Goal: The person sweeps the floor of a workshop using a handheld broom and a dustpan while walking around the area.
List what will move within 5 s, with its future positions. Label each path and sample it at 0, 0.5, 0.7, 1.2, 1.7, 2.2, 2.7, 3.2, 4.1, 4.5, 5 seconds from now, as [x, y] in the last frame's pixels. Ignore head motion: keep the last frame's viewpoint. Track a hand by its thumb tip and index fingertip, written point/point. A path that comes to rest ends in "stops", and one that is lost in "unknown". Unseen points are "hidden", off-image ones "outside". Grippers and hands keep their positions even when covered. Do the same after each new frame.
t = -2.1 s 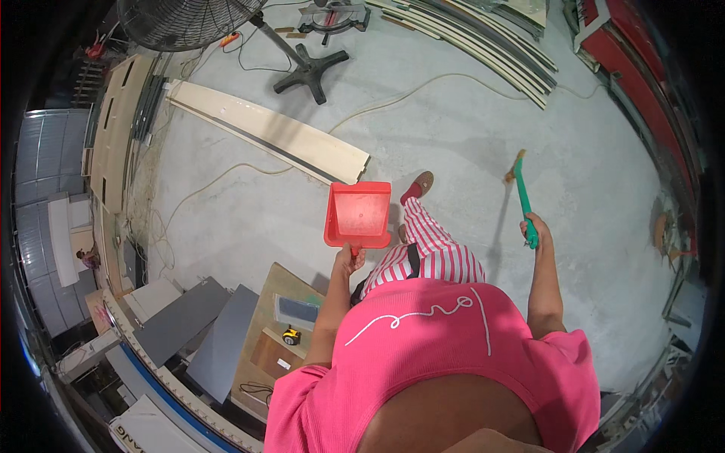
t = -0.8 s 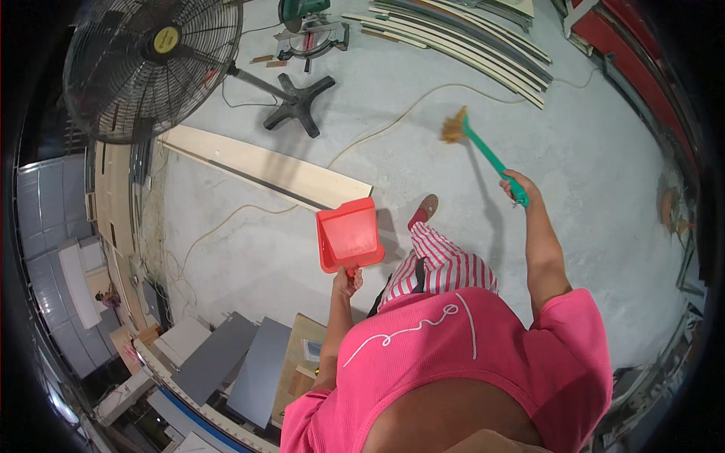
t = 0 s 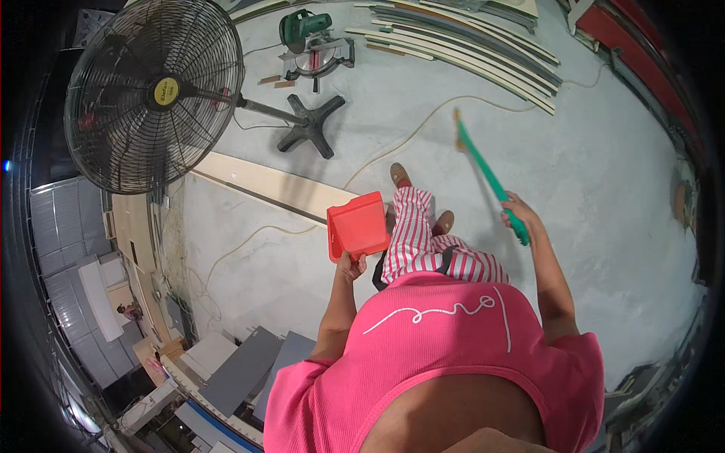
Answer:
red plastic dustpan: [358, 228] [326, 199] [322, 194] [312, 166] [319, 183] [330, 170] [337, 146] [338, 151] [345, 176] [346, 133] [362, 100]
green-handled broom: [488, 174] [361, 148] [383, 132] [391, 110] [354, 104] [385, 97] [433, 78] [440, 69] [435, 62] [480, 65] [434, 51]
left hand: [350, 250]/[361, 251] [322, 227]/[331, 226] [316, 218]/[326, 218] [304, 192]/[313, 195] [305, 211]/[323, 212] [318, 199]/[337, 200] [321, 175]/[338, 175] [328, 177]/[344, 179] [338, 207]/[350, 203] [338, 162]/[353, 163] [345, 123]/[360, 131]
right hand: [504, 202]/[504, 193] [388, 164]/[385, 161] [409, 149]/[407, 148] [418, 132]/[415, 129] [373, 113]/[374, 117] [415, 110]/[410, 113] [457, 92]/[455, 94] [463, 84]/[460, 85] [456, 70]/[456, 75] [494, 85]/[494, 88] [444, 62]/[446, 67]

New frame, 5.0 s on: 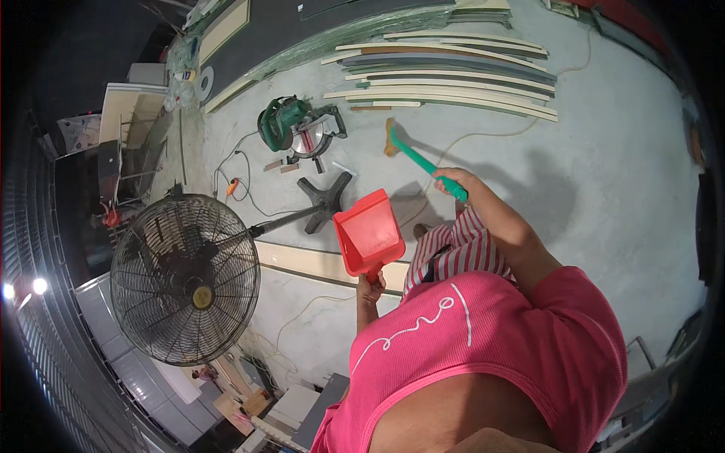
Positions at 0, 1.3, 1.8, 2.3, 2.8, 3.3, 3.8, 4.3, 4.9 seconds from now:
red plastic dustpan: [369, 234] [365, 206] [345, 222] [347, 230] [360, 202] [366, 214] [401, 189] [453, 147] [476, 135]
green-handled broom: [421, 162] [522, 218] [513, 226] [495, 195] [560, 193] [590, 201] [536, 277] [535, 287] [623, 213]
left hand: [362, 266]/[376, 267] [348, 235]/[365, 239] [337, 253]/[349, 251] [333, 261]/[345, 257] [341, 237]/[354, 238] [344, 243]/[358, 246] [374, 210]/[383, 217] [423, 165]/[434, 175] [453, 147]/[463, 160]
right hand: [434, 175]/[438, 177] [530, 243]/[526, 248] [531, 256]/[531, 256] [513, 223]/[510, 222] [570, 218]/[569, 217] [589, 225]/[590, 217] [538, 320]/[541, 307] [547, 314]/[546, 309] [625, 261]/[628, 245]

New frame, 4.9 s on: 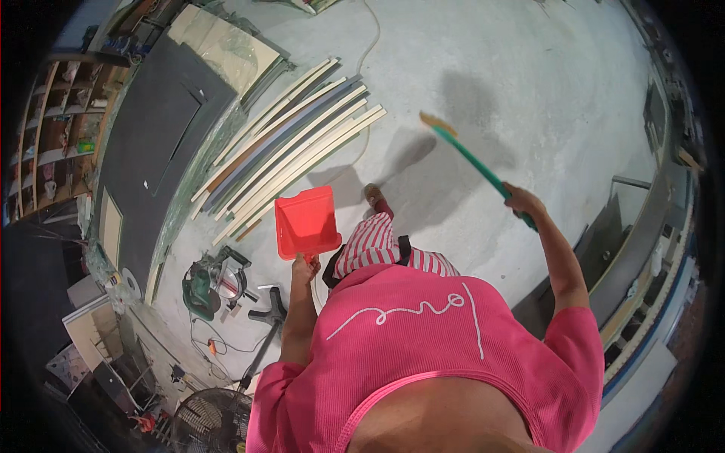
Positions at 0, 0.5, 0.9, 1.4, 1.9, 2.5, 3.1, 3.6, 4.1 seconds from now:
red plastic dustpan: [307, 223] [331, 177] [333, 183] [356, 189] [414, 183] [403, 175] [409, 190] [437, 208] [464, 226]
green-handled broom: [478, 165] [474, 272] [516, 171] [532, 205] [534, 188] [563, 119] [548, 137] [523, 71] [495, 89]
left hand: [297, 248]/[312, 251] [315, 208]/[328, 212] [316, 212]/[330, 216] [349, 219]/[362, 220] [411, 218]/[421, 219] [407, 201]/[416, 196] [415, 211]/[428, 204] [452, 227]/[455, 218] [486, 242]/[485, 231]
right hand: [511, 206]/[506, 186] [502, 285]/[500, 282] [537, 204]/[534, 190] [541, 246]/[541, 244] [547, 188]/[548, 192] [565, 138]/[565, 142] [546, 134]/[547, 133] [535, 67]/[538, 72] [526, 103]/[518, 99]

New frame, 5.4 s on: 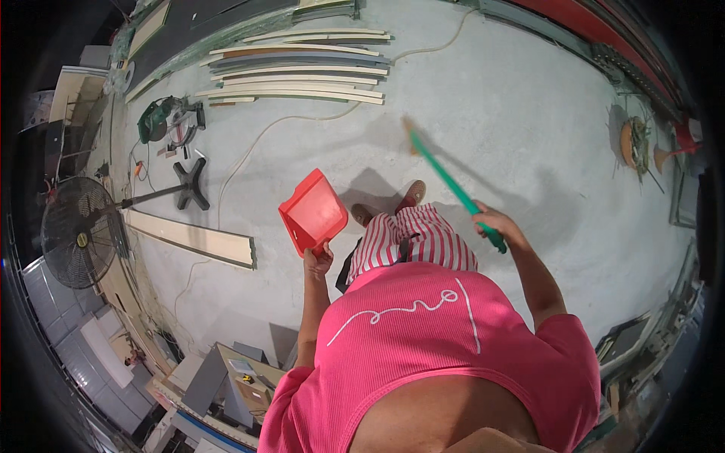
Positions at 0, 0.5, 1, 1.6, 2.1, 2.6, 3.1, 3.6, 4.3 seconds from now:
red plastic dustpan: [313, 213] [310, 225] [300, 204] [258, 188] [264, 191] [268, 175] [266, 178] [255, 178] [262, 196]
green-handled broom: [450, 183] [430, 203] [483, 170] [314, 165] [357, 144] [362, 137] [346, 141] hidden hidden
left hand: [313, 245]/[322, 238] [309, 253]/[318, 247] [303, 236]/[311, 229] [266, 209]/[274, 203] [268, 206]/[275, 202] [271, 194]/[280, 192] [271, 194]/[278, 190] [262, 204]/[269, 200] [269, 213]/[275, 208]
right hand: [475, 217]/[472, 204] [468, 223]/[461, 217] [501, 201]/[502, 201] [341, 162]/[347, 168] [393, 151]/[396, 160] [384, 156]/[385, 166] [355, 169]/[362, 172] [315, 149]/[322, 141] unknown

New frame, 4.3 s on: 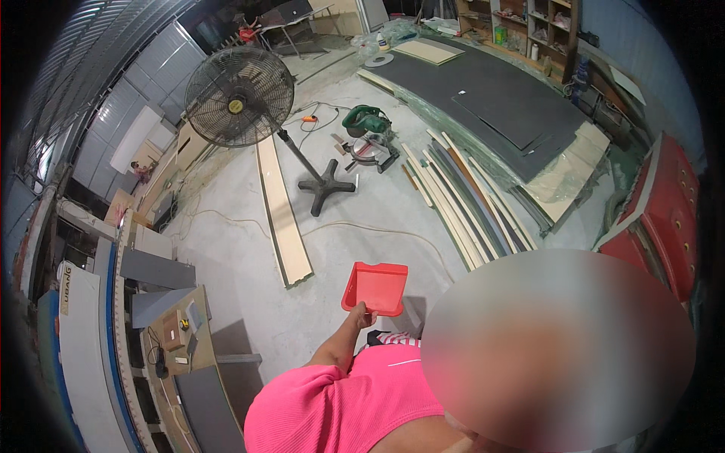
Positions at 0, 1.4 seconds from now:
right hand: outside [455, 337]/[467, 333]

